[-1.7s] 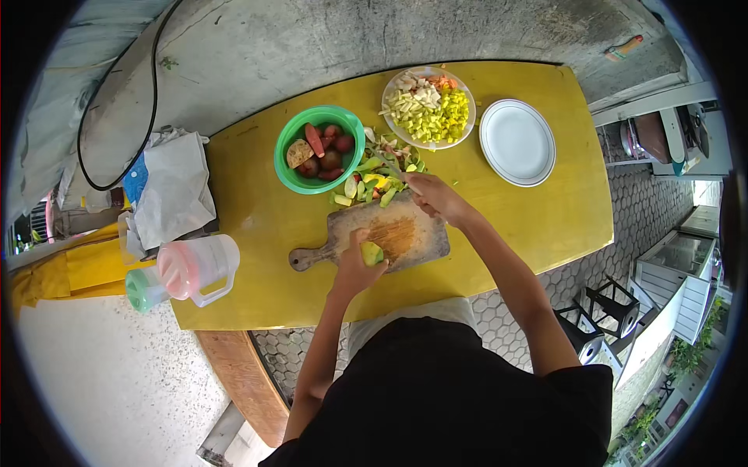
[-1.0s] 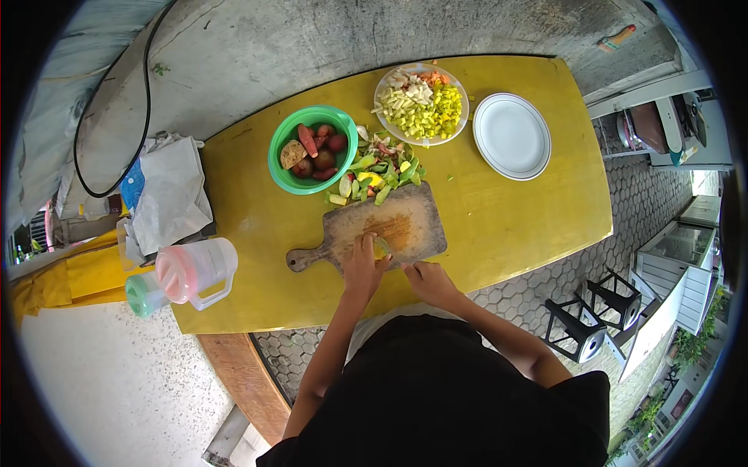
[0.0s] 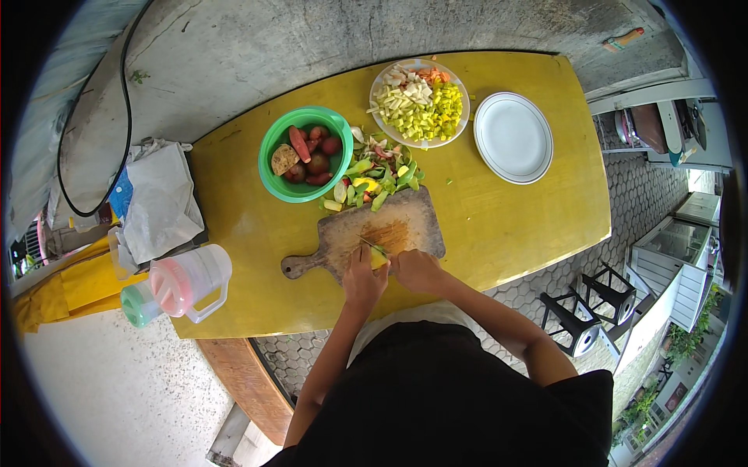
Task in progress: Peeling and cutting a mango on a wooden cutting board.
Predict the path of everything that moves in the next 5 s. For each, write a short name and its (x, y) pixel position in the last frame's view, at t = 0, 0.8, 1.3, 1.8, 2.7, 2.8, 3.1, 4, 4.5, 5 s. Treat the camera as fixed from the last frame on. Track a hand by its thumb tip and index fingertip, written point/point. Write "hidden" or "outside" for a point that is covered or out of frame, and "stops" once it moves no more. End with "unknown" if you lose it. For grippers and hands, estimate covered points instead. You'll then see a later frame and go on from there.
mango: (378, 257) (372, 263) (367, 260) (378, 269) (382, 269) (382, 270) (378, 274) (386, 281) (368, 250) (373, 249)
kitchen knife: (383, 253) (391, 269) (392, 271) (376, 261) (381, 275) (381, 275) (389, 277) (392, 258) (375, 184) (393, 252)
left hand: (386, 266)/(367, 246) (387, 269)/(364, 255) (388, 269)/(373, 252) (396, 267)/(375, 251) (402, 287)/(390, 259) (403, 287)/(389, 261) (403, 284)/(381, 264) (405, 299)/(388, 267) (384, 253)/(365, 245) (388, 259)/(367, 238)
right hand: (392, 259)/(403, 271) (404, 280)/(419, 291) (402, 283)/(417, 290) (392, 279)/(408, 282) (403, 285)/(418, 278) (403, 286)/(417, 279) (411, 290)/(424, 286) (410, 268)/(402, 252) (387, 192)/(378, 197) (404, 265)/(417, 273)

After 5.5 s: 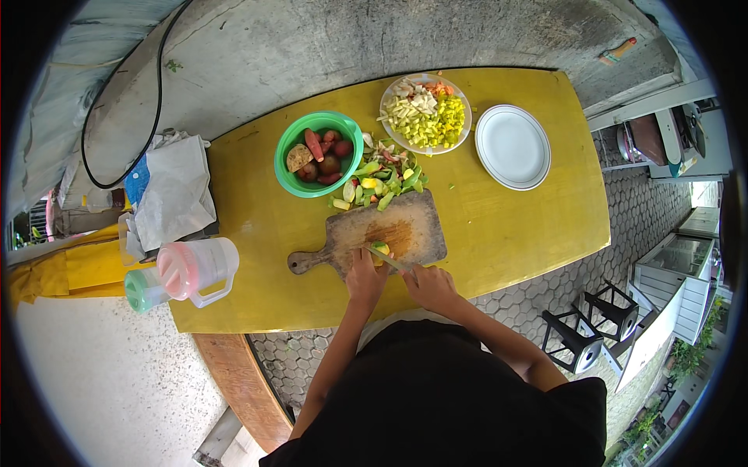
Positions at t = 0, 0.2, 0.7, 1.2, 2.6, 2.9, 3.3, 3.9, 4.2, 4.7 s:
mango: (379, 252) (379, 252) (381, 252) (383, 257) (386, 268) (384, 269) (376, 269) (382, 276) (382, 265) (372, 258)
kitchen knife: (392, 262) (387, 259) (388, 252) (397, 259) (371, 254) (375, 255) (386, 263) (375, 261) (406, 203) (391, 210)
green mango peel strip: hidden hidden hidden hidden (384, 260) (382, 266) (378, 270) (379, 274) (400, 205) hidden
left hand: (393, 259)/(369, 250) (392, 258)/(370, 252) (391, 260)/(370, 250) (393, 260)/(371, 248) (402, 267)/(390, 253) (401, 266)/(388, 250) (401, 270)/(387, 250) (407, 277)/(395, 251) (404, 269)/(389, 242) (396, 267)/(380, 239)
right hand: (403, 274)/(417, 281) (397, 270)/(411, 279) (397, 262)/(406, 271) (402, 264)/(404, 270) (399, 273)/(413, 274) (400, 274)/(417, 279) (410, 274)/(418, 267) (405, 280)/(396, 259) (419, 207)/(405, 206) (404, 212)/(389, 212)

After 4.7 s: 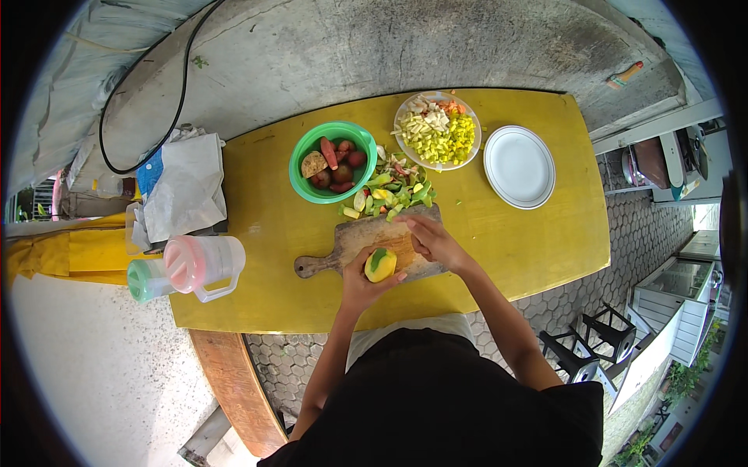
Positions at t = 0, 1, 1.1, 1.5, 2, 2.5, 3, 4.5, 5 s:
mango: (380, 265) (381, 264) (382, 264) (386, 270) (385, 264) (382, 269) (392, 269) (389, 285) (397, 291)
kitchen knife: (401, 221) (372, 274) (371, 272) (376, 265) (381, 265) (382, 275) (384, 257) (383, 278) (382, 281)
left hand: (402, 275)/(389, 247) (401, 269)/(382, 254) (400, 271)/(382, 255) (402, 274)/(388, 254) (403, 275)/(384, 246) (405, 287)/(400, 263) (410, 285)/(403, 250) (405, 294)/(404, 269) (411, 304)/(407, 279)
right hand: (413, 223)/(399, 223) (399, 289)/(395, 255) (398, 288)/(394, 255) (405, 285)/(400, 259) (415, 283)/(404, 263) (416, 290)/(403, 266) (412, 278)/(404, 257) (419, 290)/(403, 266) (419, 291)/(404, 272)

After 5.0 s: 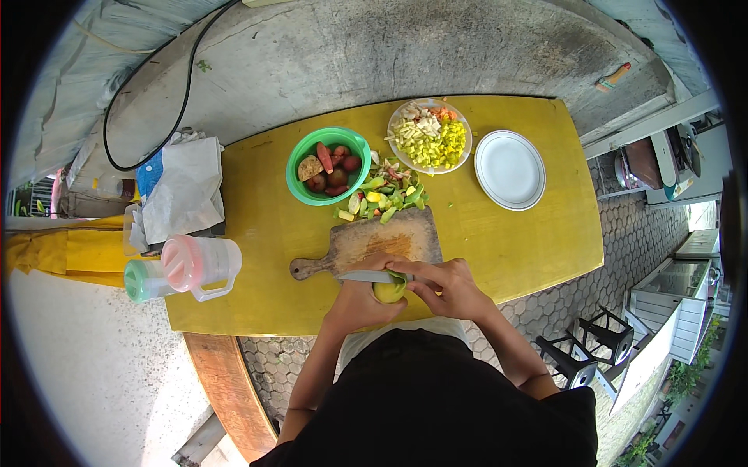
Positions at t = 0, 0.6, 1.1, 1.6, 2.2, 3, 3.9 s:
mango: (389, 287) (375, 279) (366, 286) (371, 298) (379, 301) (372, 259) (370, 262)
kitchen knife: (374, 277) (370, 272) (362, 289) (359, 291) (374, 285) (399, 187) (390, 261)
left hand: (403, 299)/(398, 275) (392, 299)/(399, 268) (384, 304)/(401, 250) (385, 315)/(411, 261) (387, 324)/(406, 287) (384, 276)/(380, 252) (358, 261)/(351, 253)
right hand: (410, 287)/(395, 267) (406, 281)/(388, 255) (401, 298)/(385, 265) (401, 303)/(384, 276) (402, 296)/(393, 284) (410, 194)/(402, 205) (398, 271)/(401, 278)

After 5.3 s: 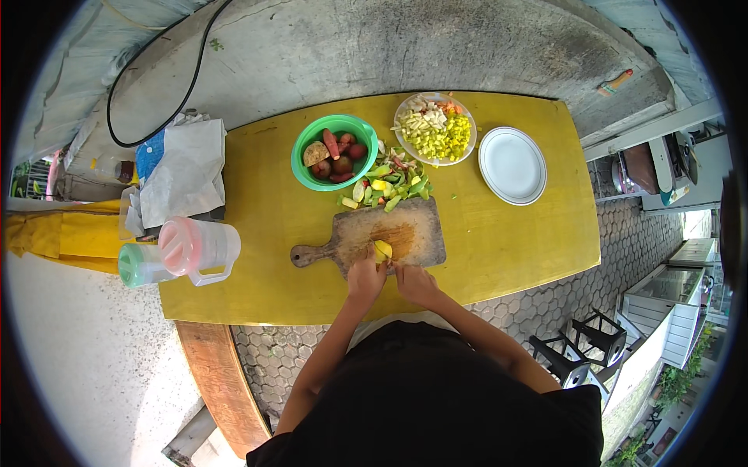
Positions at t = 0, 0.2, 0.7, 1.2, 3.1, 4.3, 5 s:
mango: (381, 251) (381, 252) (382, 251) (381, 248) (372, 246) (369, 239) (371, 247)
left hand: (386, 264)/(370, 245) (385, 265)/(370, 245) (384, 266)/(369, 246) (386, 264)/(371, 244) (379, 258)/(362, 236) (377, 245)/(364, 230) (370, 254)/(372, 227)

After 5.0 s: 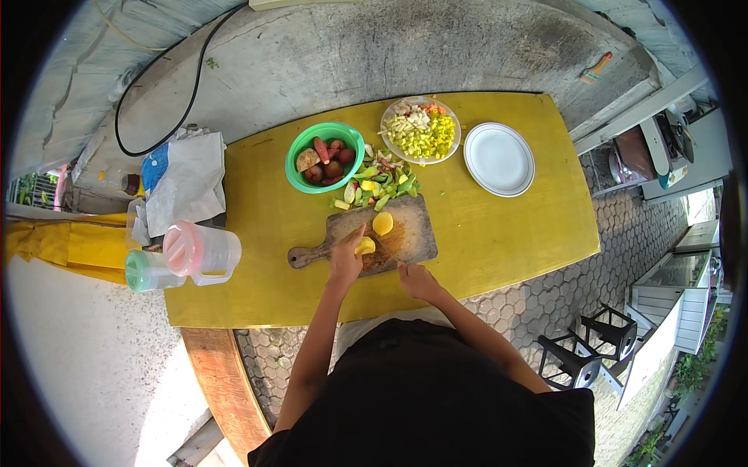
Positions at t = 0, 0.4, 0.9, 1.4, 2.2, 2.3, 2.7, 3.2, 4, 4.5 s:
mango: (365, 246) (361, 242) (359, 225) (376, 241) (371, 245) stops
kitchen knife: (389, 256) (387, 254) (409, 262) (411, 263) (398, 261) (397, 261) (398, 261) (393, 255) (383, 255) (379, 255)
left hand: (364, 253)/(365, 226) (355, 248)/(357, 251) (354, 228)/(339, 227) (375, 249)/(377, 234) (373, 246)/(366, 250) (373, 245)/(366, 250) (372, 245)/(369, 250) (369, 245)/(363, 245) (370, 250)/(365, 250) (368, 249)/(359, 241)
right hand: (397, 266)/(404, 275) (398, 265)/(403, 273) (420, 266)/(425, 277) (420, 267)/(426, 279) (407, 271)/(413, 280) (405, 271)/(412, 279) (405, 268)/(414, 282) (398, 265)/(407, 283) (387, 259)/(395, 277) (384, 261)/(392, 279)

